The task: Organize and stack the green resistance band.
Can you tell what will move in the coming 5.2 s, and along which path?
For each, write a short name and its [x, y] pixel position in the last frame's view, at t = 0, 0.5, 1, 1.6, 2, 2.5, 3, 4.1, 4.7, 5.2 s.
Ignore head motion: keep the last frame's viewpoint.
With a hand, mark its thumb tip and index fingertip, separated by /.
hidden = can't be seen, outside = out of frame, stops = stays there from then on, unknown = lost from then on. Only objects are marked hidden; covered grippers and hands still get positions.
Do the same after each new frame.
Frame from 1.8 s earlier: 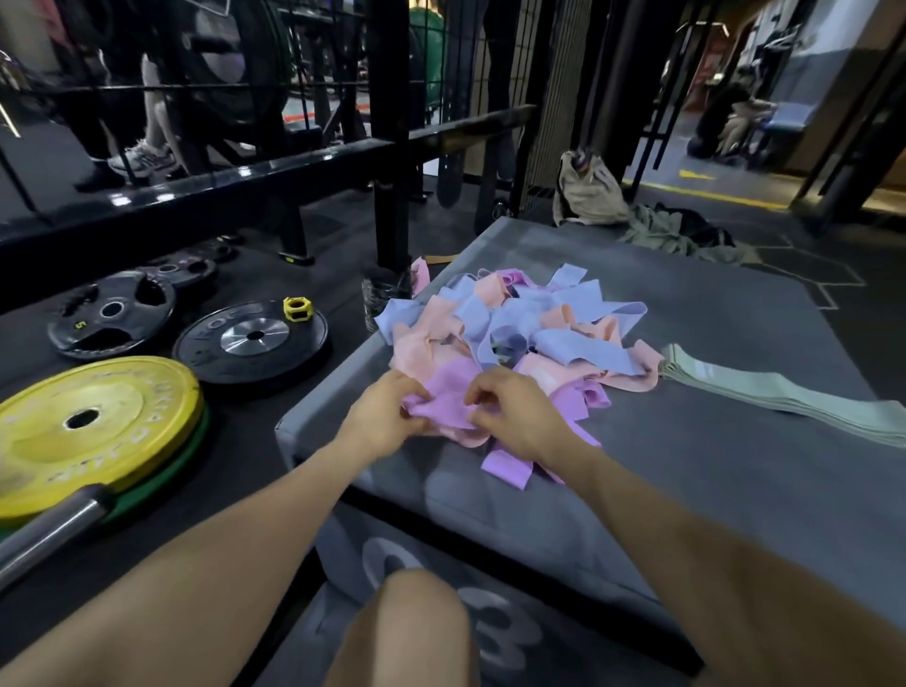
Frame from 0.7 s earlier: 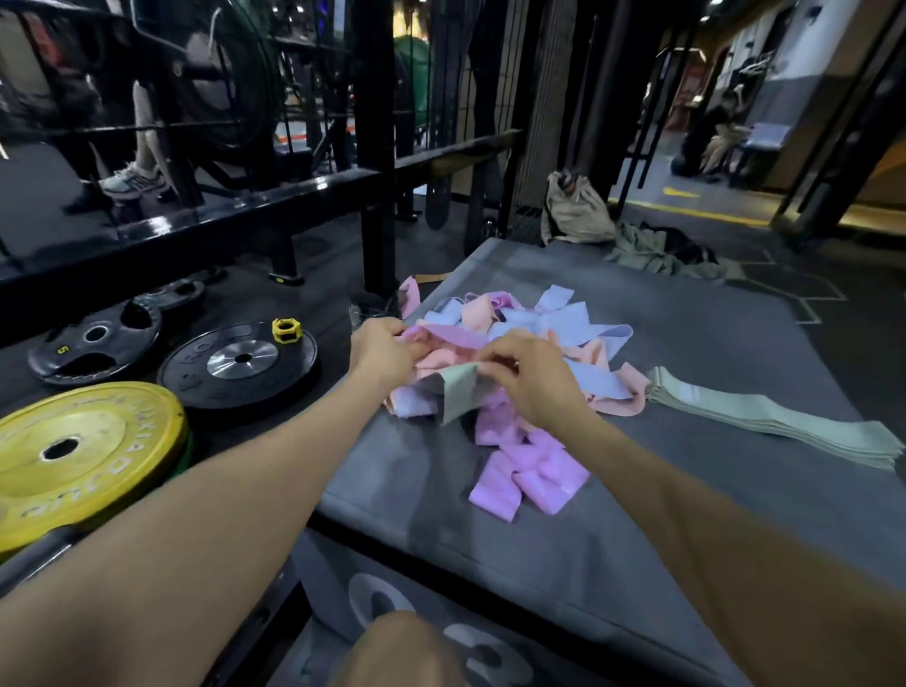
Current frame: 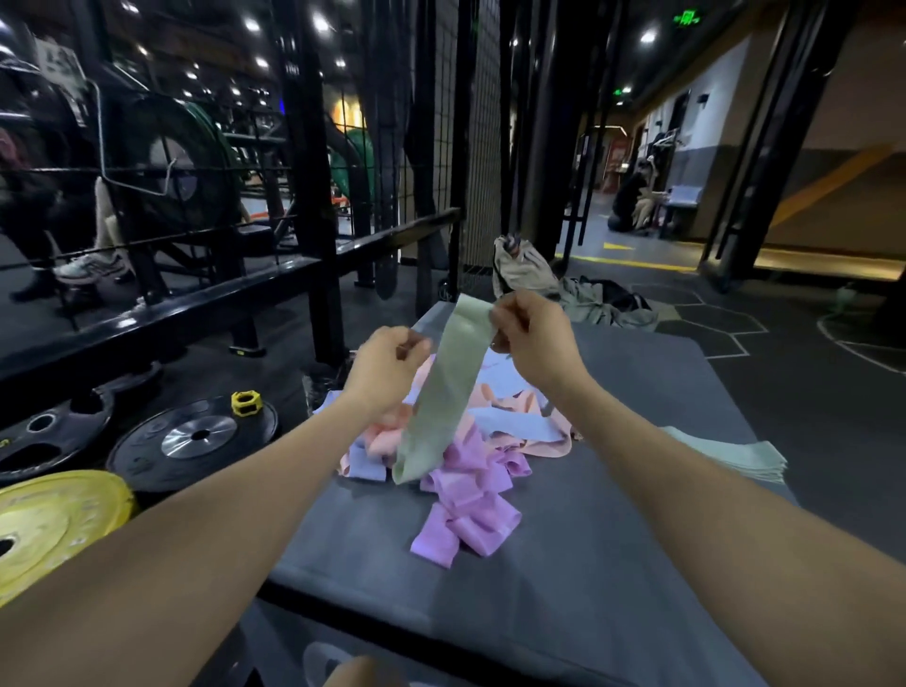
green resistance band: [444, 387] [506, 377] [562, 446] [548, 474] [547, 470] [546, 518] [554, 513] [580, 434] [670, 425] [670, 438]
pile of pink, purple and blue bands: [467, 439] [435, 437] stops
left hand: [426, 343]/[422, 352] [491, 347]/[495, 317] [484, 393]/[481, 413] [487, 423]/[488, 432] [495, 453]/[460, 469] [493, 470]/[487, 468] [585, 435]/[586, 439] [482, 387]/[492, 377] [582, 386]/[590, 388] [592, 407]/[593, 411]
right hand: [499, 311]/[494, 320] [552, 305]/[539, 301] [578, 384]/[575, 392] [642, 419]/[639, 422] [618, 451]/[631, 461] [616, 476]/[643, 479] [582, 413]/[585, 426] [694, 500]/[708, 493] [779, 431]/[783, 429] [772, 444]/[770, 438]

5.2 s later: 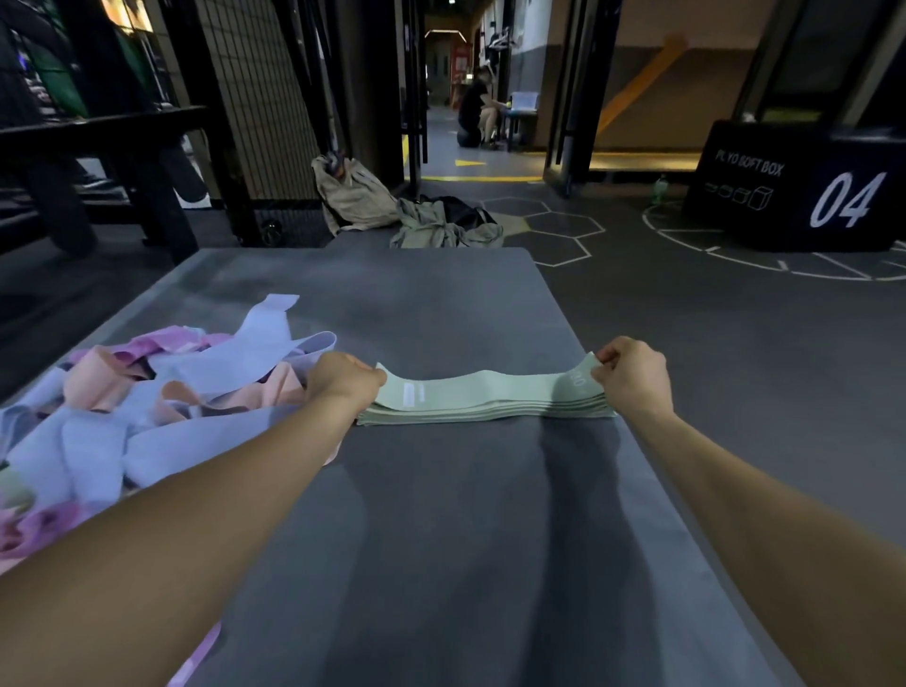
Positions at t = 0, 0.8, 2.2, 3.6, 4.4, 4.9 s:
green resistance band: hidden hidden hidden hidden [66, 460] outside
pile of pink, purple and blue bands: [156, 418] [156, 418] [156, 418] [155, 508] [117, 517] [5, 529]
left hand: [379, 370]/[378, 378] [392, 428]/[392, 365] [520, 429]/[503, 367] [78, 417]/[89, 391] [50, 460]/[64, 451] outside
right hand: [600, 369]/[598, 361] [455, 421]/[457, 369] [565, 422]/[550, 375] [161, 398]/[182, 375] [160, 373]/[133, 376] outside

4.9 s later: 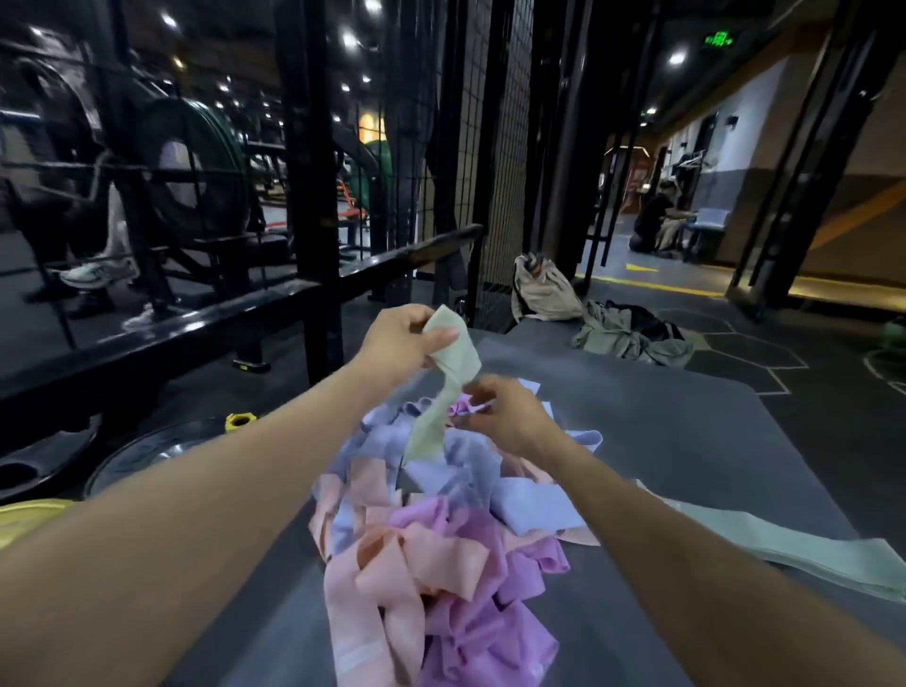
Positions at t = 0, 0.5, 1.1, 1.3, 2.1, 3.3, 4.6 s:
green resistance band: [444, 380] [643, 375] [786, 683] [731, 682] [708, 684] outside outside
pile of pink, purple and blue bands: [439, 517] [457, 525] stops
left hand: [456, 333]/[451, 334] [550, 263]/[552, 269] [578, 478]/[585, 492] [572, 526]/[556, 527] [576, 596]/[549, 542] [529, 589]/[513, 535] [618, 560]/[615, 562]
right hand: [454, 420]/[460, 395] [556, 373]/[592, 401] [679, 547]/[712, 585] [692, 584]/[699, 603] [753, 630]/[751, 606] [760, 654]/[746, 667] outside

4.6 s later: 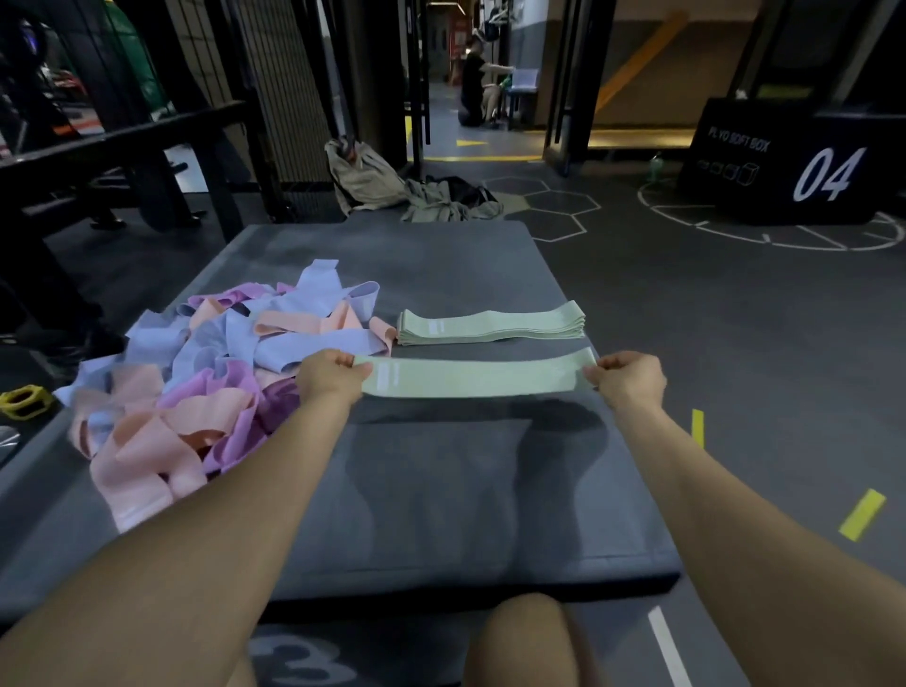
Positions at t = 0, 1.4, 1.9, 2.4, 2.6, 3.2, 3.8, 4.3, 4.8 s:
green resistance band: [474, 377] [486, 321] [454, 324] [453, 325] [460, 324] [475, 319] stops
left hand: [370, 366]/[359, 366] [412, 312]/[406, 314] [428, 339]/[414, 301] [418, 344]/[411, 312] [421, 339]/[411, 309] [402, 341]/[401, 316] [424, 302]/[421, 286] [480, 343]/[476, 316] [445, 312]/[445, 290]
right hand: [584, 367]/[591, 367] [544, 297]/[551, 286] [454, 346]/[452, 315] [448, 342]/[444, 316] [460, 344]/[455, 312] [434, 346]/[437, 316] [447, 334]/[446, 298] [537, 343]/[536, 314] [485, 323]/[481, 294]

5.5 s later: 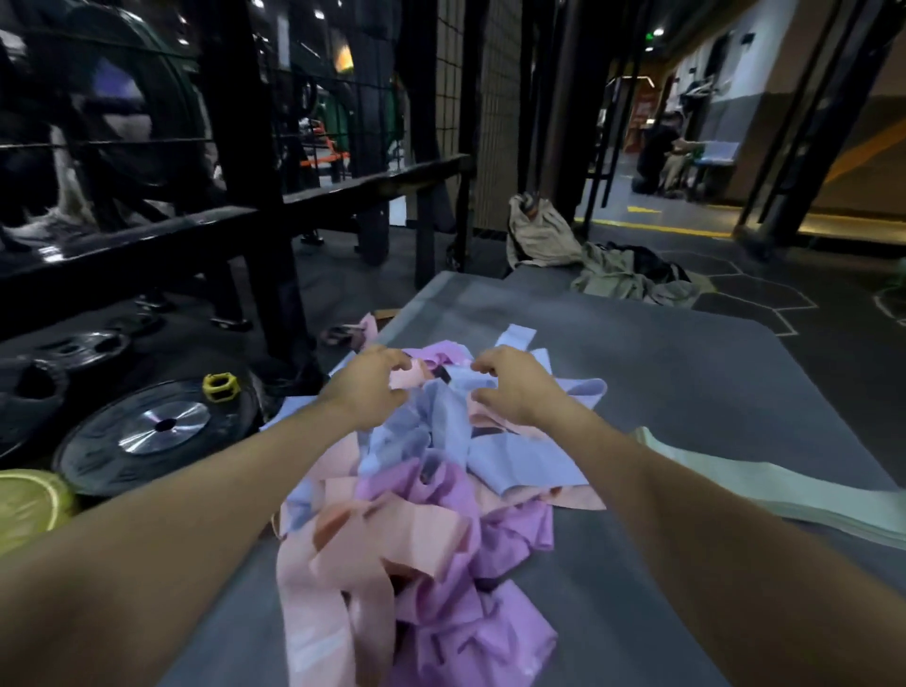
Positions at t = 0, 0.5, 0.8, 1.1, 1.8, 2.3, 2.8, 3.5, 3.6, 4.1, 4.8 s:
green resistance band: hidden hidden hidden hidden [464, 384] [470, 378] [465, 368] [568, 294] [643, 303] outside outside
pile of pink, purple and blue bands: [432, 482] [429, 467] [430, 471] [435, 468] [419, 503] [426, 481] [427, 478] [430, 549] stops
left hand: [403, 393]/[408, 365] [425, 371]/[431, 366] [422, 379]/[428, 391] [412, 348]/[417, 336] [352, 458]/[392, 454] [453, 406]/[442, 376] [443, 425]/[432, 404] [552, 325]/[535, 322] [583, 331]/[560, 354] [745, 534]/[768, 551] [709, 557]/[725, 560]
right hand: [477, 389]/[476, 364] [479, 390]/[481, 381] [490, 378]/[487, 383] [472, 340]/[468, 341] [427, 460]/[426, 455] [483, 368]/[488, 356] [476, 366]/[487, 368] [595, 230]/[625, 253] [673, 227]/[709, 246] [831, 478]/[887, 485] [679, 605]/[691, 559]

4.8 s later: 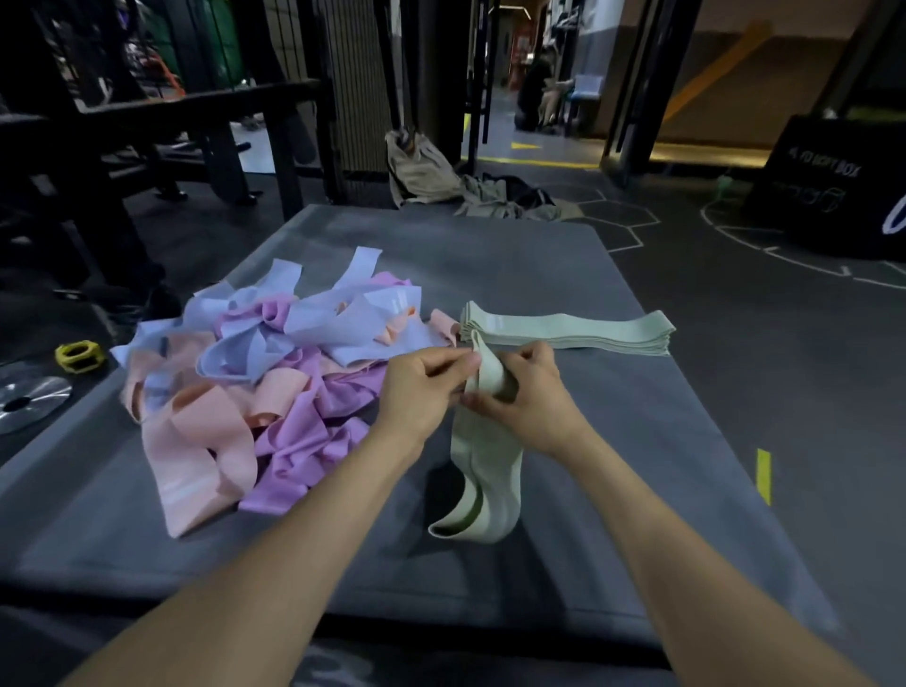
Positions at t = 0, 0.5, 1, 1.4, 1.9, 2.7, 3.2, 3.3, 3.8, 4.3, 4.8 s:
green resistance band: [486, 446] [451, 436] [448, 428] [447, 429] [439, 433] [428, 405] [488, 370] [477, 422] [520, 431] [520, 428] [578, 303]
left hand: [477, 354]/[482, 349] [422, 333]/[427, 341] [431, 344]/[436, 349] [424, 347]/[420, 355] [426, 330]/[454, 332] [388, 318]/[408, 304] [416, 349]/[423, 345] [406, 359]/[420, 381] [433, 388]/[432, 381] [434, 361]/[436, 353] [478, 278]/[479, 277]
right hand: [462, 391]/[477, 366] [499, 354]/[483, 351] [487, 340]/[466, 342] [484, 344]/[471, 340] [435, 376]/[426, 357] [442, 431]/[430, 414] [568, 368]/[546, 359] [552, 420]/[532, 414] [603, 413]/[616, 409] [604, 389]/[620, 392] [668, 298]/[679, 298]

